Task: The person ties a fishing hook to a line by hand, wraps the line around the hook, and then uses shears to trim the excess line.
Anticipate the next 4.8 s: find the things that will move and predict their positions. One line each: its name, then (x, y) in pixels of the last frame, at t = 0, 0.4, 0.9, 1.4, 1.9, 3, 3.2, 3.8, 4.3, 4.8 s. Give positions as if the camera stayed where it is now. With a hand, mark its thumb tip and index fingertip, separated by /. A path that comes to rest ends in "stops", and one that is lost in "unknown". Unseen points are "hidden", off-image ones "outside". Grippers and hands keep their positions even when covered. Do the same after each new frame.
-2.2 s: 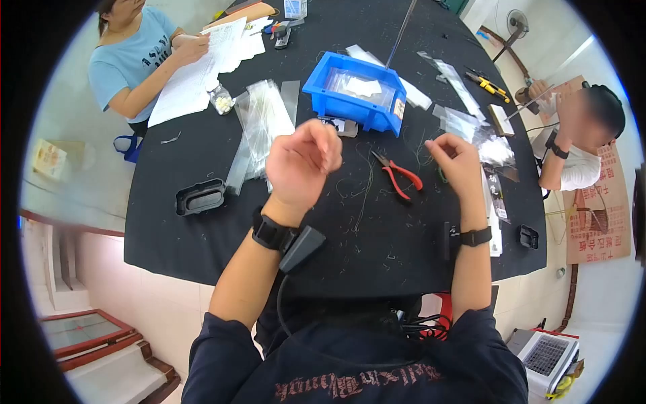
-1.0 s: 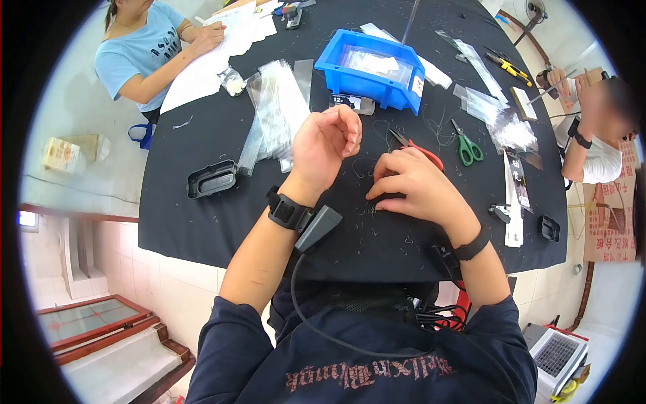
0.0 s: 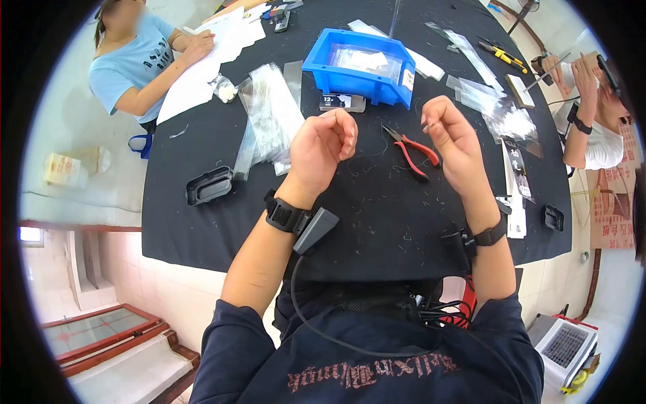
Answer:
small metal fishing hook: (424, 124) (429, 123) (424, 152) (449, 145) (453, 146) (418, 140) (412, 139) (403, 156) (402, 159) (398, 148)
thin green fishing line: (378, 154) (378, 154) (391, 156) (390, 154) (395, 161) (395, 136) (407, 143) (407, 158) (408, 163) (405, 150)
left hand: (328, 115)/(340, 135) (370, 150)/(370, 142) (379, 165)/(372, 159) (377, 159)/(372, 153) (384, 167)/(377, 161) (374, 146)/(374, 121) (389, 140)/(391, 142) (398, 164)/(396, 147) (396, 164)/(392, 159) (387, 150)/(387, 148)
right hand: (428, 122)/(426, 126) (428, 118)/(423, 123) (423, 150)/(421, 152) (449, 142)/(443, 150) (455, 146)/(450, 154) (454, 124)/(441, 129) (415, 140)/(414, 144) (408, 156)/(414, 152) (407, 157)/(413, 154) (410, 155)/(418, 148)

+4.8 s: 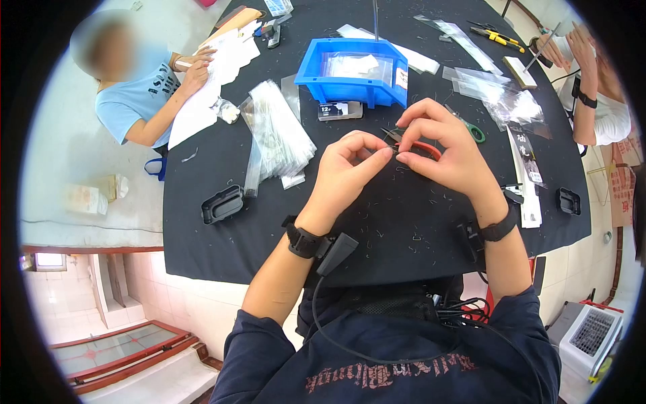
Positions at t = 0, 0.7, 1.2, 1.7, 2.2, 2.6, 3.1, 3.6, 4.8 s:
small metal fishing hook: (394, 149) (397, 149) (398, 152) (400, 153) (400, 155) (396, 155) (402, 164) (402, 165) (407, 176)
thin green fishing line: (396, 153) (398, 151) (399, 153) (400, 154) (400, 156) (397, 156) (402, 166) (402, 168) (404, 183)
left hand: (384, 153)/(384, 151) (386, 155)/(388, 151) (392, 161)/(395, 157) (393, 159)/(397, 157) (390, 162)/(390, 160) (387, 160)/(386, 155) (391, 168)/(394, 159) (393, 168)/(395, 160) (397, 180)/(399, 172)
right hand: (406, 155)/(412, 147) (410, 151)/(414, 147) (412, 153)/(414, 147) (413, 155)/(417, 150) (412, 156)/(420, 152) (412, 157)/(416, 151) (408, 162)/(414, 161) (408, 165)/(410, 165) (414, 175)/(414, 177)

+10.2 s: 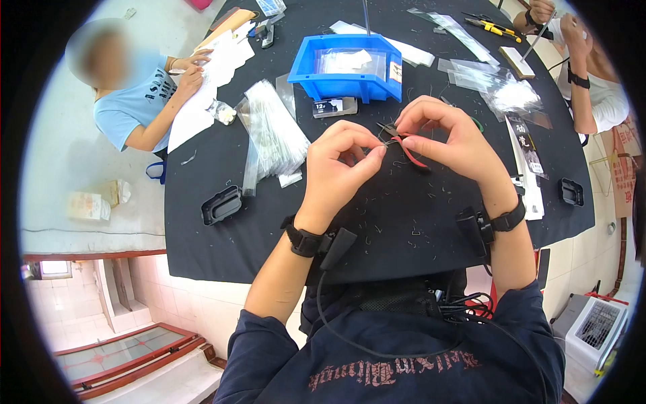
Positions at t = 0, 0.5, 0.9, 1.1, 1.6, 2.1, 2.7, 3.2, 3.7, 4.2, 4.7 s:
small metal fishing hook: (387, 144) (373, 132) (382, 136) (383, 137) (388, 143) (385, 140) (385, 144) (387, 140) (386, 141) (384, 141) (381, 140)
thin green fishing line: (392, 142) (380, 131) (383, 135) (384, 136) (388, 147) (387, 142) (385, 144) (388, 141) (384, 134) (377, 127) (378, 131)
left hand: (378, 152)/(376, 149) (367, 137)/(367, 134) (377, 142)/(379, 138) (377, 146)/(378, 141) (380, 149)/(383, 152) (380, 148)/(379, 144) (381, 148)/(383, 147) (379, 146)/(385, 144) (381, 147)/(384, 148) (375, 139)/(382, 145) (376, 140)/(382, 148)
right hand: (406, 142)/(406, 134) (400, 143)/(401, 131) (392, 141)/(394, 133) (393, 141)/(393, 134) (394, 143)/(390, 143) (393, 138)/(391, 136) (392, 145)/(393, 139) (397, 144)/(401, 140) (398, 145)/(404, 140) (391, 147)/(390, 141) (391, 145)/(395, 140)

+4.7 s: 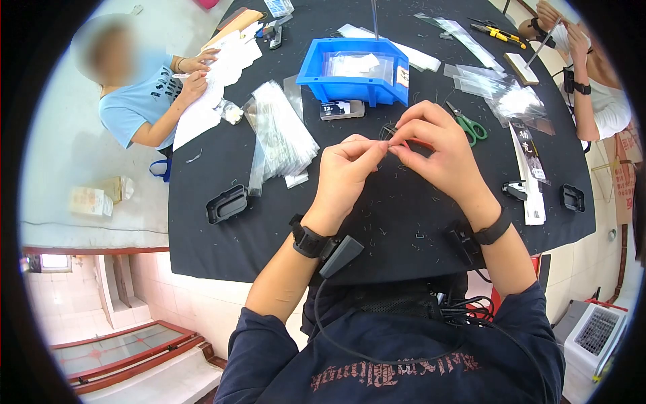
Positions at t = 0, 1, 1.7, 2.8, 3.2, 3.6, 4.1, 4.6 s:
small metal fishing hook: (388, 143) (380, 135) (437, 106) (405, 154) (404, 157) (394, 142) (396, 149) (402, 155)
thin green fishing line: (386, 134) (387, 140) (395, 126) (409, 161) (408, 163) (398, 144) (396, 149) (402, 156)
left hand: (383, 144)/(389, 151) (370, 137)/(374, 138) (334, 123)/(341, 112) (389, 162)/(397, 149) (394, 161)/(396, 155) (384, 146)/(387, 145) (387, 147)/(391, 155) (395, 155)/(398, 162)
right hand: (398, 149)/(402, 144) (405, 144)/(409, 138) (443, 108)/(442, 108) (409, 143)/(409, 154) (409, 148)/(413, 159) (408, 134)/(409, 131) (405, 152)/(409, 144) (407, 152)/(414, 147)

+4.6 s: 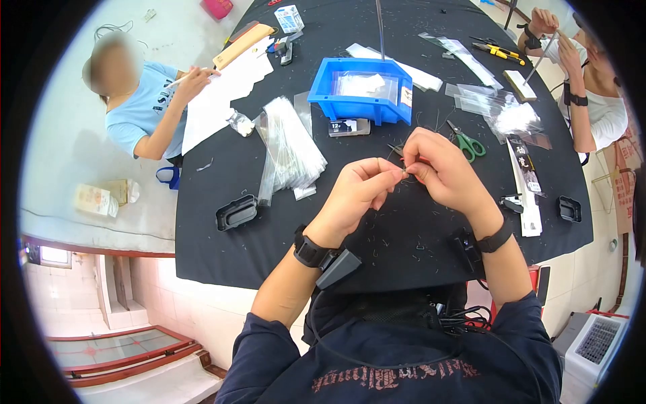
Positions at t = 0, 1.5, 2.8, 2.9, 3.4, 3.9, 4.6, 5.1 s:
thin green fishing line: (405, 172) (406, 175) (398, 163) (401, 161) (401, 160) (391, 164) stops
left hand: (398, 171)/(400, 177) (403, 180)/(413, 193) (394, 171)/(405, 182) (394, 171)/(404, 181) (391, 171)/(400, 177) (399, 177)/(407, 189) stops
right hand: (410, 168)/(416, 163) (414, 170)/(418, 170) (418, 160)/(418, 156) (421, 164)/(428, 159) (418, 166)/(442, 161) (405, 171)/(404, 167) (408, 170)/(413, 166) (408, 173)/(412, 167)

